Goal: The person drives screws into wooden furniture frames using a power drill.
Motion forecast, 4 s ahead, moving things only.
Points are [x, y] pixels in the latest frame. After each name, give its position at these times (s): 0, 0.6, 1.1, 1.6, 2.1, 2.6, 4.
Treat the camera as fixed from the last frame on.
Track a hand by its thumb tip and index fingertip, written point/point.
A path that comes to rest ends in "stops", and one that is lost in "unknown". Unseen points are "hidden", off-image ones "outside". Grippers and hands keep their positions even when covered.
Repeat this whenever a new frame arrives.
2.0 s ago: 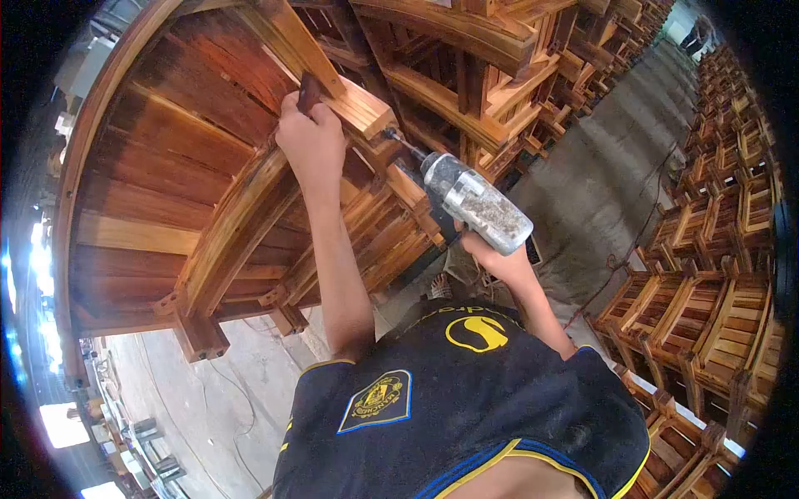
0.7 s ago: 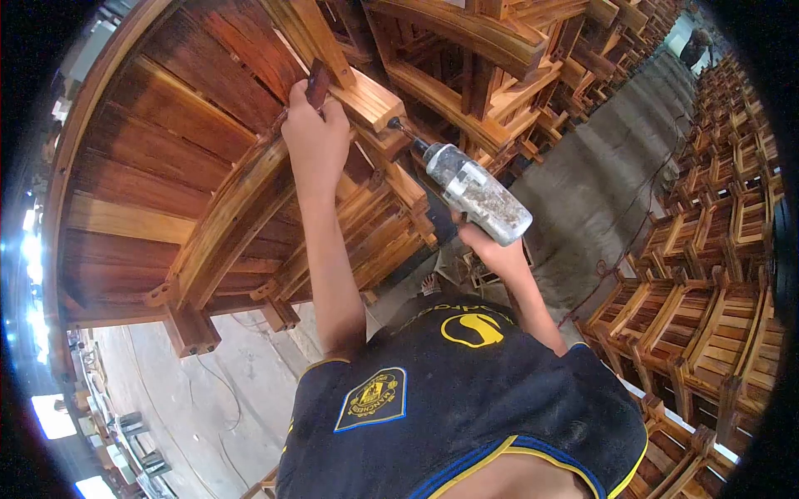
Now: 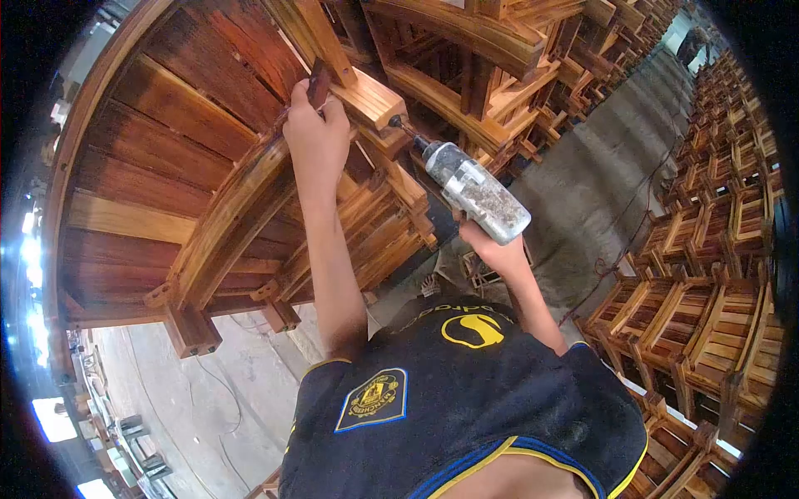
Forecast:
silver power drill: [476, 195] [490, 238] [491, 249] [495, 242] [501, 239] [504, 243] [492, 251]
handful of black plastic feet: hidden [380, 227] [403, 219] [416, 213] [410, 219] [415, 222] [394, 212]
left hand: [326, 101]/[309, 80] [368, 183]/[384, 190] [400, 164]/[416, 183] [410, 157]/[434, 166] [402, 168]/[428, 164] [413, 199]/[428, 195] [381, 172]/[403, 192]
right hand: [455, 224]/[458, 203] [475, 268]/[469, 249] [481, 282]/[479, 260] [479, 275]/[478, 254] [479, 271]/[478, 255] [482, 275]/[478, 254] [479, 282]/[474, 262]

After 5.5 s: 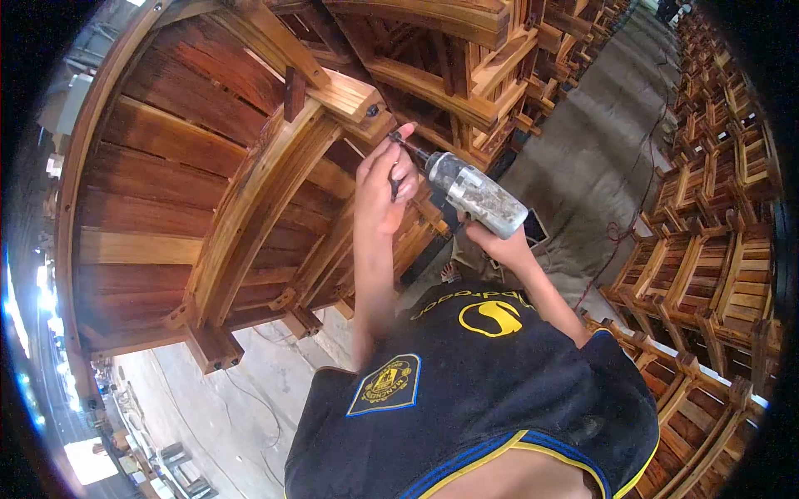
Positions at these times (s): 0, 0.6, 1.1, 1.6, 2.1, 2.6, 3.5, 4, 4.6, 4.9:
handful of black plastic feet: [395, 187] [393, 189] [390, 189] [391, 189] hidden hidden hidden [368, 209] [388, 229] [397, 232]
left hand: [396, 144]/[411, 130] [397, 146]/[411, 131] [396, 146]/[411, 133] [397, 147]/[410, 132] [337, 174]/[342, 158] [340, 150]/[343, 158] [340, 152]/[340, 140] [361, 185]/[369, 171] [383, 210]/[394, 202] [391, 207]/[403, 206]

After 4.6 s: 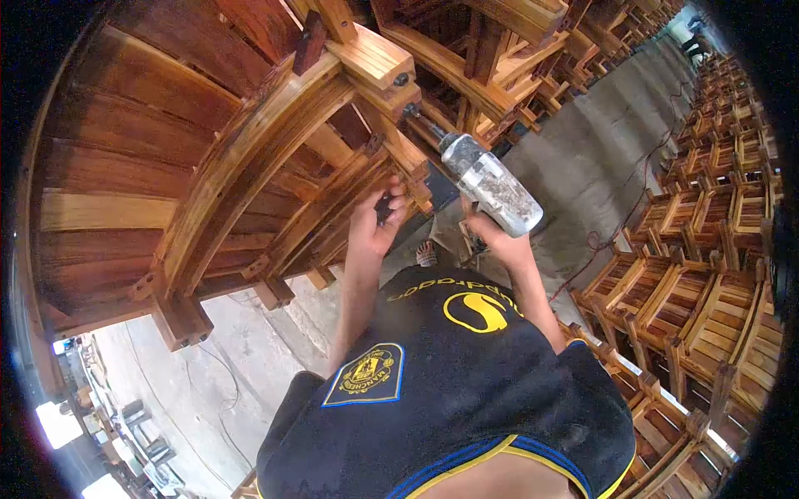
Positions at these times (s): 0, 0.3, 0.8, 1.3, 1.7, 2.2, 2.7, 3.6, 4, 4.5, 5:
silver power drill: [491, 186] [493, 184] [497, 183] [500, 186] [503, 188] [503, 193] [494, 191] [486, 249] [517, 261] [513, 254] [496, 247]
handful of black plastic feet: [383, 208] [393, 213] [398, 211] [397, 208] [398, 211] [387, 207] [385, 206] [417, 220] [441, 251] [435, 242] [399, 245]
left hand: [381, 187]/[394, 180] [390, 185]/[404, 186] [392, 182]/[404, 190] [392, 184]/[404, 187] [394, 187]/[404, 193] [384, 183]/[395, 190] [382, 184]/[395, 191] [419, 180]/[433, 189] [440, 208]/[460, 206] [435, 218]/[445, 218] [387, 216]/[403, 220]
right hand: [470, 217]/[472, 193] [470, 217]/[469, 203] [466, 215]/[465, 192] [468, 220]/[467, 192] [468, 216]/[471, 188] [465, 219]/[471, 185] [459, 222]/[463, 199] [473, 276]/[473, 261] [499, 288]/[499, 268] [495, 288]/[489, 262] [483, 285]/[477, 266]

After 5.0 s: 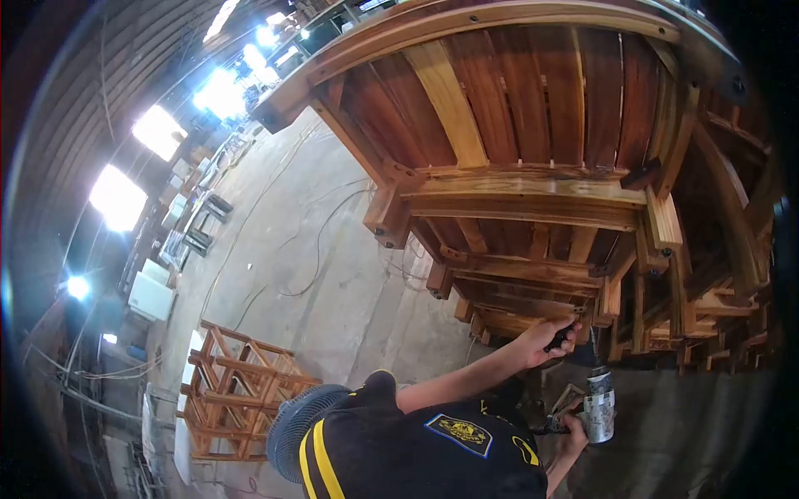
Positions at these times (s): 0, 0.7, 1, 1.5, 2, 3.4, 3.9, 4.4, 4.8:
silver power drill: [599, 404] [594, 394] [595, 394] [596, 393] [599, 392] [595, 394] [599, 401] [590, 389] [599, 375]
handful of black plastic feet: [558, 339] [567, 331] hidden hidden hidden hidden hidden [575, 343] [586, 332]
left hand: [572, 315]/[576, 328] [587, 308]/[587, 318] [588, 314]/[587, 323] [589, 317]/[589, 323] [594, 315]/[593, 322] [595, 316]/[595, 325] [598, 327]/[601, 340] [596, 328]/[600, 336] [608, 322]/[610, 325]
right hand: [567, 419]/[577, 404] [563, 408]/[574, 393] [563, 408]/[574, 394] [565, 408]/[575, 393] [568, 405]/[581, 389] [564, 405]/[575, 392] [567, 411]/[581, 393] [566, 400]/[576, 387] [578, 383]/[587, 374]

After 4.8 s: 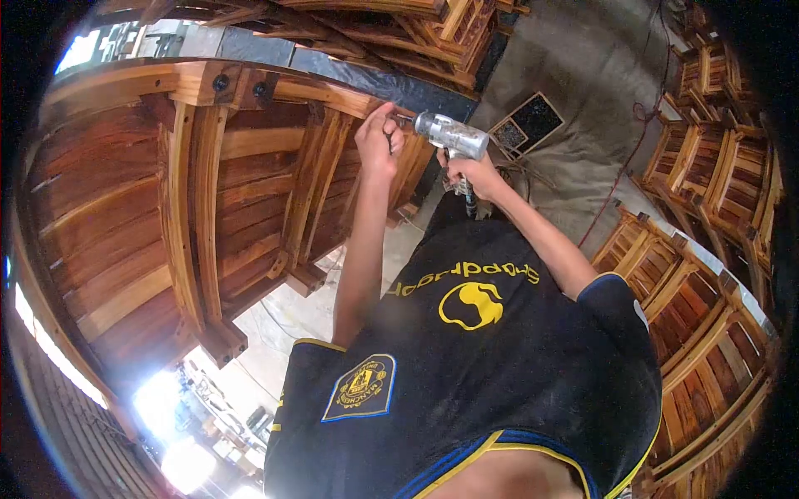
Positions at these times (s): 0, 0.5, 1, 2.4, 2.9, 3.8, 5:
silver power drill: [451, 136] [515, 136] [572, 164] [491, 221] [456, 237] [440, 247] [343, 267]
handful of black plastic feet: [388, 142] [404, 188] [425, 218] hidden hidden [444, 282] hidden
left hand: [384, 111]/[392, 106] [406, 164]/[416, 165] [433, 203]/[444, 201] [449, 307]/[455, 298] [449, 280]/[459, 275] [438, 285]/[439, 281] [375, 307]/[382, 303]
right hand: [450, 168]/[443, 152] [501, 163]/[500, 147] [548, 176]/[555, 165] [505, 238]/[504, 233] [469, 250]/[464, 241] [455, 256]/[451, 251] [353, 271]/[350, 268]

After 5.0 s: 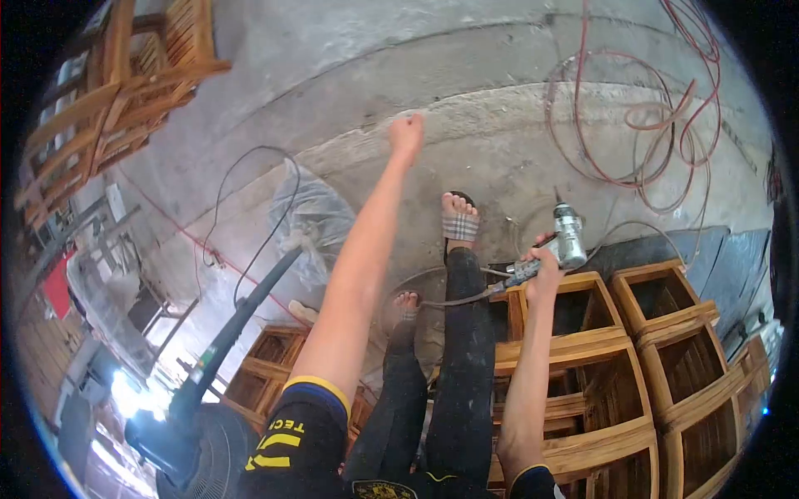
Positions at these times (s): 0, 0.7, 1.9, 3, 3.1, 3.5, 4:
silver power drill: [567, 238] [535, 218] hidden outside outside outside outside
left hand: [421, 112]/[418, 132] [441, 97]/[426, 104] outside outside outside outside outside
right hand: [536, 250]/[549, 235] [509, 230]/[518, 218] unknown

